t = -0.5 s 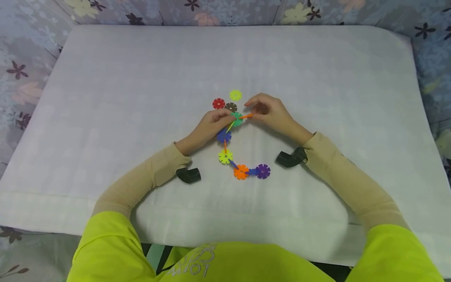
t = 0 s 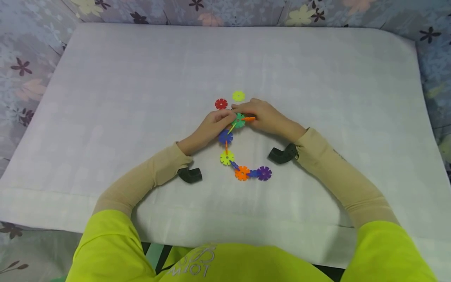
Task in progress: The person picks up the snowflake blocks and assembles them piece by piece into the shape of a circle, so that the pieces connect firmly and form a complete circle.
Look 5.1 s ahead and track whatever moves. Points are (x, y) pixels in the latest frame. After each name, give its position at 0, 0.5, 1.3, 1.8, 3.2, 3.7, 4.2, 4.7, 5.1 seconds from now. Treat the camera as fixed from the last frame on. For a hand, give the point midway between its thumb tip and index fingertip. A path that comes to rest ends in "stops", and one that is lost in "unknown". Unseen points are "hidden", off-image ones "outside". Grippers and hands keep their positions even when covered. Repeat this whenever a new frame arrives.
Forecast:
multicolored snowflake block chain: (226, 137) (227, 135) (228, 138) (227, 139) (215, 150) (216, 149) (219, 148) stops
orange snowflake block: (249, 119) (246, 112) (248, 117) (247, 119) (223, 121) (223, 120) (222, 118) (222, 118) (225, 121)
brown snowflake block: (233, 107) (256, 109) (256, 113) (254, 115) (230, 113) (230, 113) (229, 110) (229, 111) (232, 114)
red snowflake block: (221, 103) (221, 103) (221, 103) (221, 103) (221, 103) (240, 112) (246, 112) stops
yellow snowflake block: hidden hidden hidden hidden (228, 122) (228, 122) (228, 122) (239, 124) (247, 114)
orange, blue and purple block segment: (254, 174) (259, 169) (260, 170) (261, 169) (259, 168) (259, 167) (266, 159) stops
left hand: (241, 120) (238, 118) (240, 123) (240, 124) (234, 116) (233, 116) (231, 112) (232, 113) (236, 116)
right hand: (244, 115) (259, 108) (263, 112) (260, 116) (236, 114) (247, 118) (247, 116) (247, 125) (251, 117)

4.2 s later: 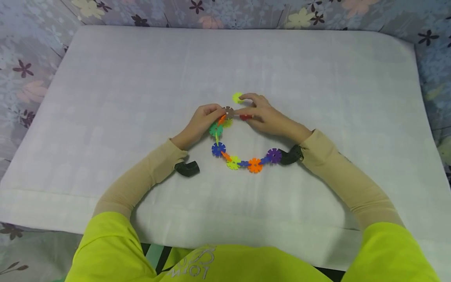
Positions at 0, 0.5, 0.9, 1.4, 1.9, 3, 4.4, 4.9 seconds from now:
yellow snowflake block: (238, 98) (238, 98) (238, 98) (238, 98) (238, 98) (238, 98) (238, 98) (250, 107)
yellow snowflake block: (228, 123) (239, 126) (246, 116) (244, 118) (242, 120) stops
left hand: (231, 115) (231, 115) (235, 118) stops
right hand: (246, 118) (247, 127) (251, 119) (251, 121) (249, 123) (257, 116) (253, 100) (259, 111)

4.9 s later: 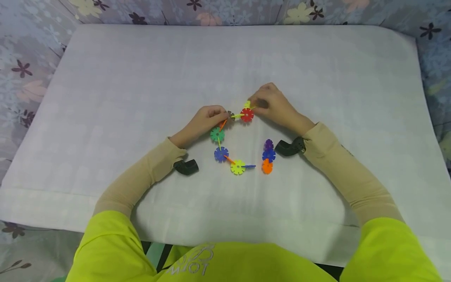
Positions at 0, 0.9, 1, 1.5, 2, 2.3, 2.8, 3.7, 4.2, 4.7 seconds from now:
multicolored snowflake block chain: (221, 154) (224, 156) (225, 156) (225, 156) (227, 158) (228, 158) (226, 158) (230, 158) stops
yellow snowflake block: (248, 105) (259, 111) (258, 112) (260, 112) (258, 114) (257, 113) (256, 113) (255, 115) (254, 117) (254, 119)
left hand: (233, 119) (240, 116) (242, 115) (249, 116) (246, 113) (246, 114) (247, 116) (244, 113) (246, 114) (246, 118)
right hand: (258, 108) (263, 114) (263, 114) (264, 114) (263, 117) (264, 117) (261, 115) (262, 119) stops

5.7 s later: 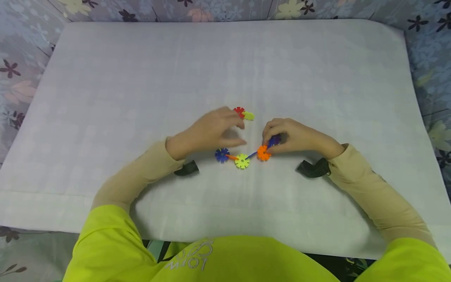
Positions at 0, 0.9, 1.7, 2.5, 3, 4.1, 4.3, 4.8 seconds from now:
multicolored snowflake block chain: (222, 155) (223, 149) (223, 146) (222, 145) (221, 145) (219, 143) (219, 145) (218, 134)
red snowflake block: (239, 112) (239, 112) (239, 112) (239, 112) (249, 107) hidden hidden (253, 107)
yellow snowflake block: (249, 116) (249, 116) (249, 116) (249, 116) (259, 115) (258, 119) (259, 119) (259, 113)
yellow snowflake block: hidden (234, 109) (234, 109) (234, 111) hidden hidden hidden (243, 103)
orange, blue and purple block segment: (271, 146) (270, 143) (266, 141) (261, 134) (259, 135) (260, 137) (259, 137) (259, 132)
left hand: (248, 136) (255, 157) (254, 153) (258, 107) (262, 116) (261, 119) (261, 119) (262, 111)
right hand: (271, 151) (270, 148) (266, 144) (274, 120) (271, 122) (272, 121) (274, 121) (277, 117)

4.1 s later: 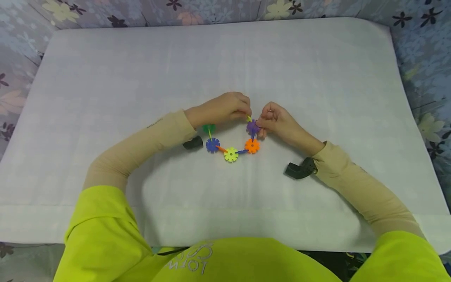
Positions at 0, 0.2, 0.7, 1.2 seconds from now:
multicolored snowflake block chain: (213, 145) (213, 146) (211, 136) (217, 96)
red snowflake block: hidden hidden (244, 107) (252, 78)
yellow snowflake block: (249, 119) (249, 119) (250, 113) (255, 85)
yellow snowflake block: hidden hidden (235, 104) (244, 75)
orange, blue and purple block segment: (253, 137) (252, 137) (252, 132) (253, 102)
left hand: (254, 119) (254, 119) (254, 111) (222, 86)
right hand: (265, 120) (266, 121) (269, 117) (271, 90)

